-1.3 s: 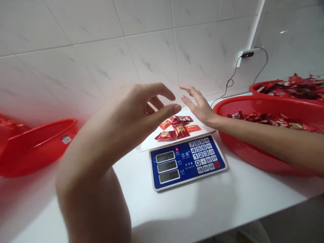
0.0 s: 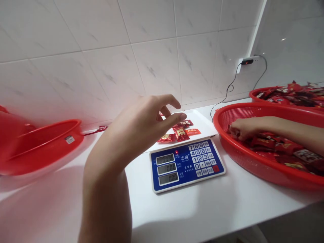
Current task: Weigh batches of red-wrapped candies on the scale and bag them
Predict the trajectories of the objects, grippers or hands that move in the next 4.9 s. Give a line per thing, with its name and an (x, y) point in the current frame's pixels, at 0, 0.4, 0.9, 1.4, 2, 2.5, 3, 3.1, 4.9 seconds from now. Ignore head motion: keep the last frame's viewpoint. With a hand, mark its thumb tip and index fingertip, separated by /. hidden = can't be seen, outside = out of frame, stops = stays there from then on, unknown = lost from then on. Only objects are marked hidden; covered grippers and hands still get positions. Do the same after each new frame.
bunch of red-wrapped candies: (176, 132) (176, 132) (176, 132) (176, 132) (176, 132) (176, 132) (192, 124) (194, 121) (54, 185)
red-wrapped candy: hidden (209, 106) (167, 131) (167, 131) (167, 131) hidden hidden hidden hidden
left hand: (185, 115)/(180, 113) (182, 111)/(177, 110) (182, 110)/(177, 110) (184, 110)/(179, 112) (188, 113)/(183, 114) (193, 116)/(183, 96) (200, 133)/(192, 115) (198, 128)/(191, 118) unknown

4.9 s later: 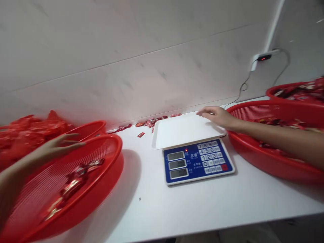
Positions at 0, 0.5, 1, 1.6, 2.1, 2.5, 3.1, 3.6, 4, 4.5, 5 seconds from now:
bunch of red-wrapped candies: hidden hidden (254, 124) (187, 124) (201, 103) (194, 112) (193, 114) (195, 113) (195, 113) (187, 124) (184, 131)
right hand: (201, 114)/(194, 117) (254, 131)/(247, 115) (231, 115)/(236, 113) (180, 123)/(180, 117) (193, 104)/(197, 101) (186, 114)/(187, 113) (181, 116)/(180, 114) (182, 112)/(180, 113) (181, 112)/(180, 116) (179, 116)/(179, 115) (185, 107)/(182, 107)

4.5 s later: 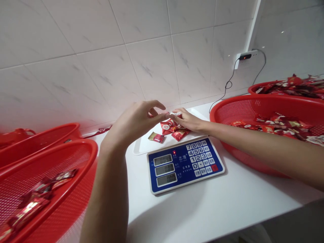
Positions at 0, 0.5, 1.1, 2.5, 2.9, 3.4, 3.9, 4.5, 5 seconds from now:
bunch of red-wrapped candies: (175, 123) (173, 131) (173, 131) (173, 131) (173, 131) (173, 131) (173, 131) (173, 131) (177, 127)
handful of red-wrapped candies: hidden hidden hidden (236, 121) (176, 110) (189, 105) (189, 104) hidden hidden
left hand: (171, 114)/(166, 114) (171, 115)/(167, 113) (171, 115)/(167, 114) (162, 111)/(159, 110) (161, 112)/(158, 109) (163, 112)/(159, 109) (163, 112)/(161, 110) (168, 140)/(160, 135) (184, 136)/(172, 113)
right hand: (166, 115)/(167, 114) (172, 104)/(169, 105) (170, 106)/(168, 108) (229, 108)/(231, 111) (178, 110)/(176, 109) (185, 107)/(185, 106) (183, 105)/(185, 105) (251, 121)/(240, 115) (188, 137)/(179, 126)

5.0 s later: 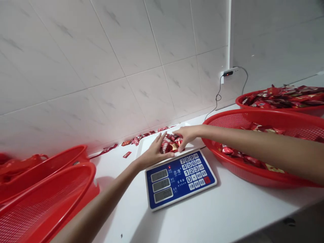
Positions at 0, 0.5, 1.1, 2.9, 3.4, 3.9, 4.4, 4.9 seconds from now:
bunch of red-wrapped candies: (171, 143) (175, 142) (165, 140) hidden hidden (54, 210) stops
bunch of small orange-red candies: hidden hidden hidden hidden hidden (224, 147) (221, 137) (220, 134)
left hand: (176, 152)/(167, 131) (182, 146)/(177, 136) (172, 135)/(169, 137) unknown
right hand: (181, 152)/(173, 143) (180, 143)/(174, 134) (219, 130)/(211, 130) (228, 154)/(218, 149) (227, 154)/(216, 149) (227, 150)/(222, 151) (221, 139)/(220, 138) (219, 138)/(220, 136)

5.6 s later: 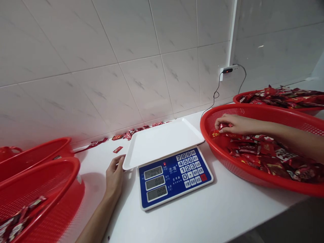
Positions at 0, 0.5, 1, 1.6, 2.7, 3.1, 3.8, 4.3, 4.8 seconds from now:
bunch of small orange-red candies: (220, 130) (166, 136) (162, 145) stops
handful of dark red candy packets: hidden hidden hidden (224, 112) (187, 121) (187, 121) (178, 129) (171, 138) (171, 138)
left hand: (126, 158)/(126, 157) (122, 158)/(124, 157) (116, 158)/(118, 157) (117, 159)/(119, 158) (118, 158)/(120, 157) (120, 157)/(122, 157) (121, 157)/(122, 156) (120, 157)/(122, 156) (118, 158)/(120, 157)
right hand: (219, 131)/(220, 131) (169, 136)/(167, 134) (250, 160)/(230, 140) (214, 121)/(217, 119) (180, 119)/(182, 122) (180, 118)/(182, 122) (175, 128)/(180, 125) (174, 127)/(175, 120) (213, 143)/(213, 140)

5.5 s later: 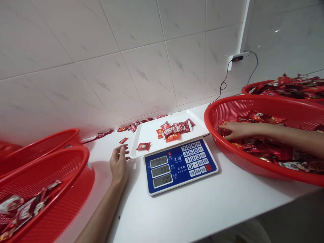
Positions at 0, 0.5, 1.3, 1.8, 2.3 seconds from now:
red-wrapped candy: (225, 131) (225, 132) (154, 140) (154, 140) (155, 145)
square red-wrapped candy: (143, 146) (143, 146) (143, 146) (144, 147) (151, 143)
left hand: (125, 147)/(127, 147) (126, 147)/(128, 146) (117, 145)/(125, 142) (134, 152)/(144, 144) (139, 157)/(150, 144)
right hand: (219, 141)/(224, 136) (220, 139)/(224, 137) (174, 114)/(177, 111) (191, 122)/(184, 117) (192, 121)/(185, 117)

